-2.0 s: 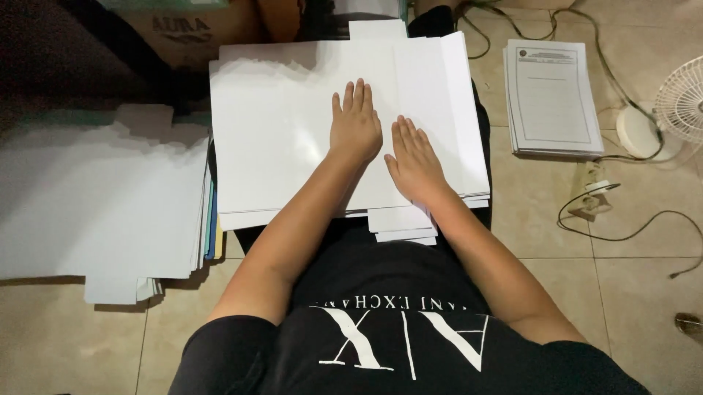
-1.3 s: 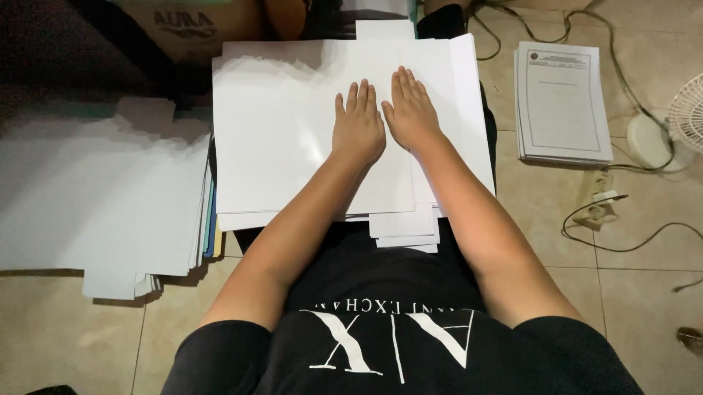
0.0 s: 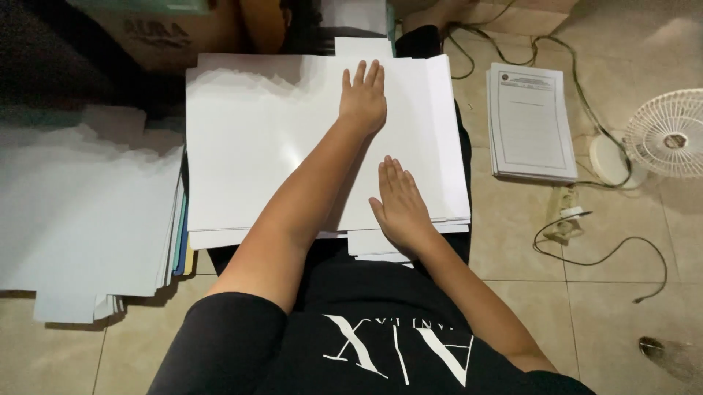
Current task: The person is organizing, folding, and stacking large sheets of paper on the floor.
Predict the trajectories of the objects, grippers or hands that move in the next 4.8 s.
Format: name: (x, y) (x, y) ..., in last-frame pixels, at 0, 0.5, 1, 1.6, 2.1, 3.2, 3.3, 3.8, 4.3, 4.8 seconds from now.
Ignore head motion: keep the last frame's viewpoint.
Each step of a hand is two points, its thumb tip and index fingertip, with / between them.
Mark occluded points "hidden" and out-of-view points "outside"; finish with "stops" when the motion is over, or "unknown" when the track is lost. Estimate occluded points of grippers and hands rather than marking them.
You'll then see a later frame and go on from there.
white card folder with printed cover: (335, 143) (323, 133) (327, 138) (333, 141) (327, 131) (327, 132) (326, 133) (330, 131) (329, 131) (326, 140)
left hand: (379, 95)/(378, 68) (358, 122)/(354, 103) (351, 126)/(349, 101) (380, 95)/(379, 69) (352, 118)/(346, 88) (348, 117)/(345, 88) (344, 117)/(344, 88) (352, 118)/(350, 87) (353, 111)/(345, 86) (364, 94)/(364, 70)
right hand: (373, 198)/(385, 163) (365, 146)/(376, 115) (361, 92)/(371, 66) (374, 207)/(383, 172) (369, 152)/(382, 124) (361, 90)/(370, 64) (359, 83)/(368, 57) (374, 166)/(384, 136) (362, 94)/(376, 70) (369, 197)/(380, 164)

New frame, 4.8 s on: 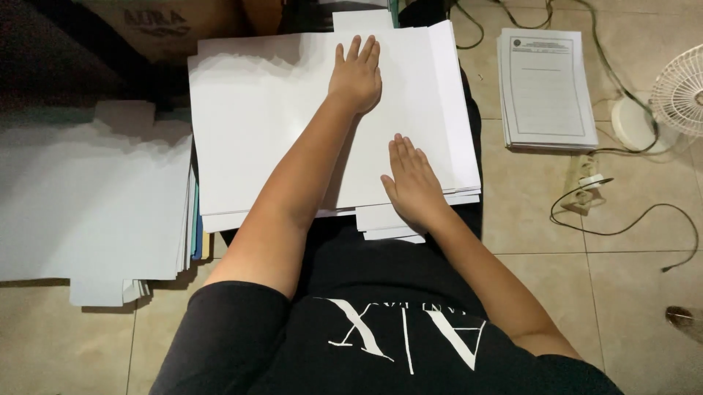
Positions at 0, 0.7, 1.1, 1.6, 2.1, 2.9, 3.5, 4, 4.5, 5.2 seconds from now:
white card folder with printed cover: (338, 121) (338, 124) (337, 117) (338, 119) (337, 113) (339, 117) (340, 116) (337, 113) (341, 106) (369, 81)
left hand: (375, 70)/(374, 44) (373, 68)/(372, 40) (375, 69)/(371, 44) (371, 83)/(361, 55) (358, 92)/(355, 68) (386, 78)/(380, 49) (359, 123)/(365, 100) (355, 121)/(363, 102) (359, 123)/(369, 100) (384, 142)/(372, 140)
right hand: (385, 177)/(395, 142) (382, 169)/(392, 135) (379, 155)/(394, 122) (386, 160)/(390, 127) (371, 56)/(376, 30) (382, 181)/(387, 147) (394, 147)/(409, 127) (408, 131)/(398, 133) (390, 150)/(407, 165) (407, 166)/(398, 156)

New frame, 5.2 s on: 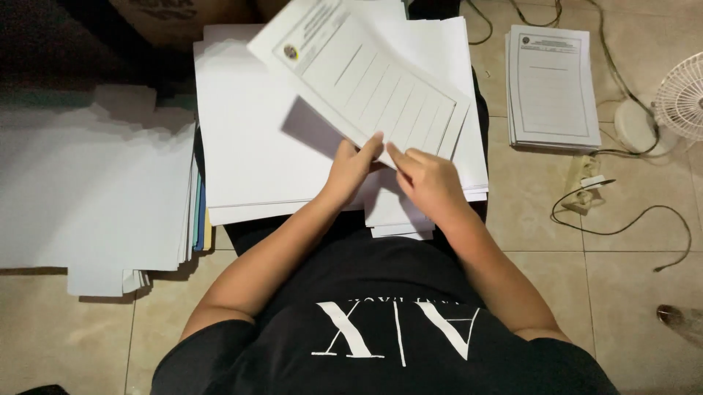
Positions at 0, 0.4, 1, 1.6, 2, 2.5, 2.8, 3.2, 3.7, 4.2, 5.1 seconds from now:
white card folder with printed cover: (362, 79) (392, 82) (495, 54) (421, 25) (596, 68) (566, 91) (563, 86) (562, 87) (553, 67) stops
white card folder with printed cover: (302, 126) (302, 126) (302, 126) (302, 126) (302, 126) (302, 126) (302, 126) (302, 126) (333, 110) (328, 106) (336, 98)
left hand: (378, 140)/(368, 137) (389, 141)/(380, 146) (360, 125)/(365, 128) (369, 127)/(372, 134) (374, 133)/(375, 138) (378, 132)/(378, 135) (378, 131)/(378, 133) (380, 126)/(380, 130) (389, 170)/(388, 140) (387, 197)/(376, 147) (236, 105)/(289, 105)
right hand: (399, 167)/(391, 156) (468, 173)/(456, 166) (471, 128)/(489, 110) (430, 123)/(442, 105) (551, 117)/(569, 112) (540, 143)/(551, 142) (542, 133)/(551, 138) (546, 137)/(542, 142) (418, 182)/(426, 162) (441, 152)/(471, 131) (379, 143)/(380, 119)

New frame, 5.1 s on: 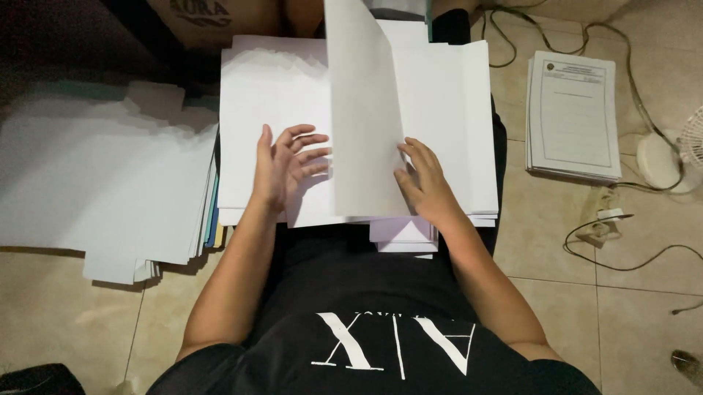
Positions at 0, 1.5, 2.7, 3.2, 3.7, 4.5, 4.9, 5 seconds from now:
white card folder with printed cover: (357, 118) (353, 127) (353, 122) (349, 123) (349, 125) (349, 124) (346, 128) (346, 129)
left hand: (262, 125)/(312, 126) (392, 75)/(390, 47) (373, 99)/(372, 68) (371, 97)/(371, 68) (378, 99)/(373, 69) (386, 77)/(390, 47) (382, 97)/(383, 73) (377, 97)/(371, 67)
right hand: (397, 171)/(399, 148) (396, 167)/(400, 136) (392, 147)/(402, 117) (388, 77)/(395, 50) (391, 126)/(394, 97) (395, 176)/(401, 144) (390, 121)/(395, 91) (388, 123)/(394, 95)

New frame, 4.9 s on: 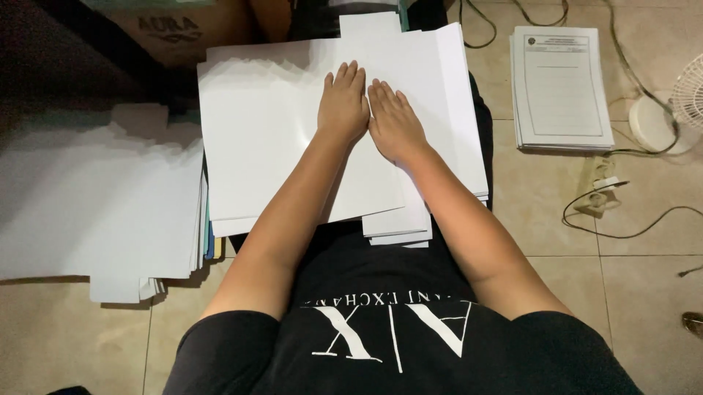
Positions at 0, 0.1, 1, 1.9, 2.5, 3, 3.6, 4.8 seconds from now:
left hand: (362, 94)/(360, 70) (357, 95)/(348, 65) (361, 77)/(351, 47) (363, 76)/(361, 48) (354, 78)/(351, 55) (351, 79)/(348, 55) (369, 71)/(372, 47) (359, 93)/(358, 64)
right hand: (373, 117)/(374, 87) (371, 120)/(373, 91) (378, 128)/(382, 98) (380, 137)/(383, 107) (364, 82)/(368, 56) (377, 124)/(375, 96) (383, 167)/(388, 135) (366, 90)/(369, 63)

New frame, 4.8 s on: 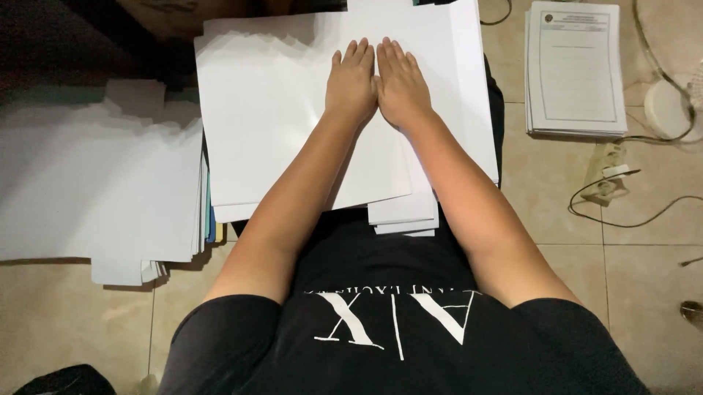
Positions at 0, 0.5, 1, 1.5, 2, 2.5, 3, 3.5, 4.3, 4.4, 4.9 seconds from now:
white card folder with printed cover: (338, 110) (345, 118) (340, 116) (343, 111) (343, 121) (343, 114) (426, 75) (378, 146) (644, 63) (633, 57) (607, 59)
left hand: (370, 79)/(369, 47) (385, 53)/(380, 25) (382, 90)/(385, 65) (397, 117)/(397, 87) (362, 155)/(362, 128) (364, 211)/(376, 169) (389, 229)/(400, 198) (348, 183)/(335, 164) (329, 123)/(343, 112) (309, 121)/(322, 110) (237, 137)/(212, 133)
right hand: (378, 75)/(381, 45) (401, 167)/(409, 135) (392, 109)/(396, 82) (399, 176)/(407, 144) (400, 139)/(411, 133) (426, 130)/(423, 132) (499, 139)/(503, 97) (426, 211)/(435, 225) (622, 111)/(629, 118) (617, 103)/(625, 113) (613, 111)/(590, 125)

